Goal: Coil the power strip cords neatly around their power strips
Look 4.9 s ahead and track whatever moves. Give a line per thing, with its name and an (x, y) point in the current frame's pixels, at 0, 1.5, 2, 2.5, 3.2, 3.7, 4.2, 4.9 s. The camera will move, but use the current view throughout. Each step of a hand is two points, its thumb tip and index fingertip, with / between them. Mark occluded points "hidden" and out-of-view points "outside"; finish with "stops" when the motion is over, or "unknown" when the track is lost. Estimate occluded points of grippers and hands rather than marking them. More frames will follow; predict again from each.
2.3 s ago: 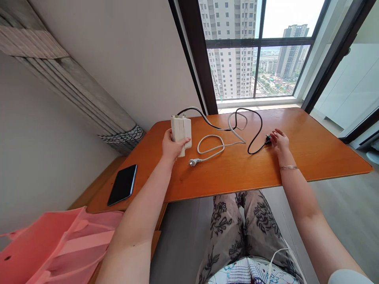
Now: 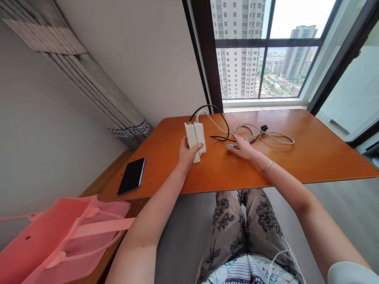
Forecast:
cream power strip with black cord: (192, 141) (196, 142) (170, 138) (184, 142) (214, 153) (221, 162) (231, 160) (230, 158)
white power strip with gray cord: (201, 137) (200, 144) (195, 150) stops
left hand: (202, 143)/(192, 137) (200, 152)/(192, 142) (177, 146)/(166, 140) (191, 148)/(183, 138) (222, 160)/(216, 147) (230, 147)/(228, 144) (216, 126)/(218, 125) (238, 136)/(241, 139)
right hand: (228, 150)/(229, 137) (312, 93)/(307, 93) (344, 86)/(342, 88) (284, 147)/(283, 134) (252, 126)/(248, 130) (250, 121)/(245, 121) (249, 155)/(246, 138) (247, 152)/(237, 145)

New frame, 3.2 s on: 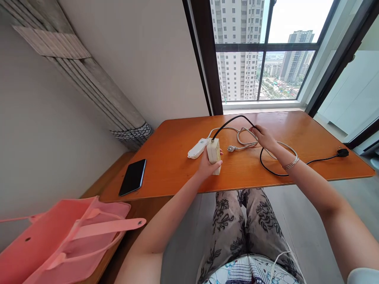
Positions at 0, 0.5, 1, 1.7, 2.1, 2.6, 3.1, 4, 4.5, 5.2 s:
cream power strip with black cord: (214, 154) (221, 162) (231, 160) (230, 158) (236, 167) (234, 168) (233, 167) (238, 166) (230, 161) (236, 166)
left hand: (222, 160)/(216, 148) (230, 147)/(228, 144) (216, 127)/(219, 126) (238, 136)/(241, 140) (241, 137)/(241, 149) (234, 134)/(235, 145) (233, 133)/(229, 143) (226, 127)/(225, 142) (225, 127)/(224, 140) (242, 137)/(252, 136)
right hand: (251, 127)/(248, 131) (249, 122)/(244, 122) (249, 155)/(246, 139) (246, 151)/(237, 145) (244, 139)/(243, 131) (250, 135)/(249, 138) (249, 137)/(245, 138) (248, 153)/(242, 148) (260, 159)/(253, 155) (240, 153)/(239, 141)

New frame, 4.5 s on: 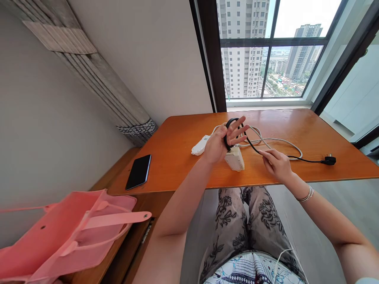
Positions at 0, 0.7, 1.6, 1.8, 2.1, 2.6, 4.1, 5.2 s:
cream power strip with black cord: (235, 159) (241, 163) (242, 165) (242, 164) (239, 163) (241, 163) (242, 164) (234, 164)
left hand: (230, 123)/(229, 137) (248, 134)/(257, 133) (249, 132)/(245, 145) (242, 126)/(240, 145) (236, 117)/(233, 138) (236, 119)/(236, 138) (251, 132)/(249, 144) (224, 114)/(222, 133)
right hand: (264, 157)/(257, 153) (245, 150)/(244, 139) (259, 128)/(257, 130) (255, 123)/(252, 135) (256, 128)/(248, 136) (254, 124)/(246, 134) (243, 138)/(248, 144) (238, 184)/(235, 152)

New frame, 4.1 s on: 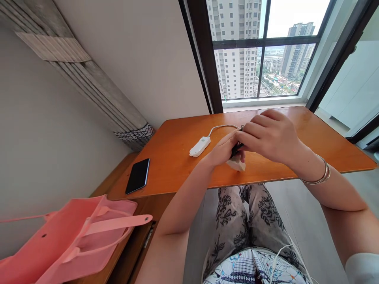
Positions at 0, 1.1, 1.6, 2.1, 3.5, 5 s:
cream power strip with black cord: (237, 162) (231, 162) (238, 182) (249, 144) (251, 144) (252, 147)
left hand: (244, 130)/(244, 142) (219, 115)/(217, 133) (220, 123)/(220, 138) (236, 138)/(239, 148) (244, 148)/(243, 147) (245, 147)/(247, 148)
right hand: (236, 137)/(242, 142) (236, 182)/(232, 151) (246, 179)/(233, 170) (248, 147)/(248, 145) (250, 140)/(250, 140) (255, 143)/(251, 140)

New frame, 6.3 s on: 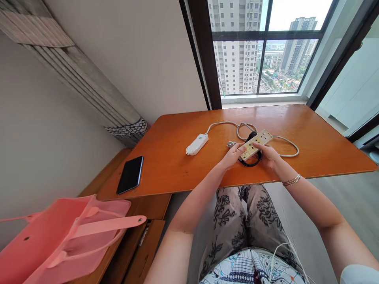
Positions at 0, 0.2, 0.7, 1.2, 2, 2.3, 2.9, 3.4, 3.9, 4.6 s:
cream power strip with black cord: (255, 144) (253, 146) (250, 154) (259, 172) (298, 125) (297, 126) (294, 127) (295, 125) (295, 123) (292, 121)
left hand: (248, 146)/(247, 145) (246, 147)/(244, 145) (243, 152)/(244, 147) (253, 167)/(251, 157) (235, 146)/(233, 146) (235, 151)/(236, 149) (237, 154)/(238, 154) stops
right hand: (250, 144)/(252, 142) (253, 144)/(260, 141) (261, 148)/(267, 135) (254, 173)/(251, 164) (291, 122)/(291, 120) unknown

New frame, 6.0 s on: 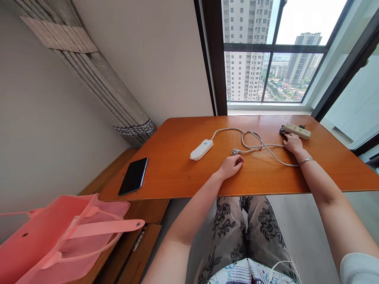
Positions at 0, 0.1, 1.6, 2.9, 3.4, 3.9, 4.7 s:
white power strip with gray cord: (202, 150) (202, 150) (198, 148) (228, 179) (239, 198) (248, 215) (242, 211)
left hand: (241, 163)/(243, 163) (241, 163)/(243, 163) (220, 145)/(222, 142) (235, 139)/(232, 145) (260, 165)/(254, 169) (250, 168)/(257, 181) (233, 161)/(232, 171)
right hand: (283, 140)/(284, 135) (283, 140)/(283, 136) (267, 176)/(265, 175) (261, 175)/(254, 164) (253, 216)/(244, 213) (270, 148)/(260, 148) (259, 165)/(247, 153)

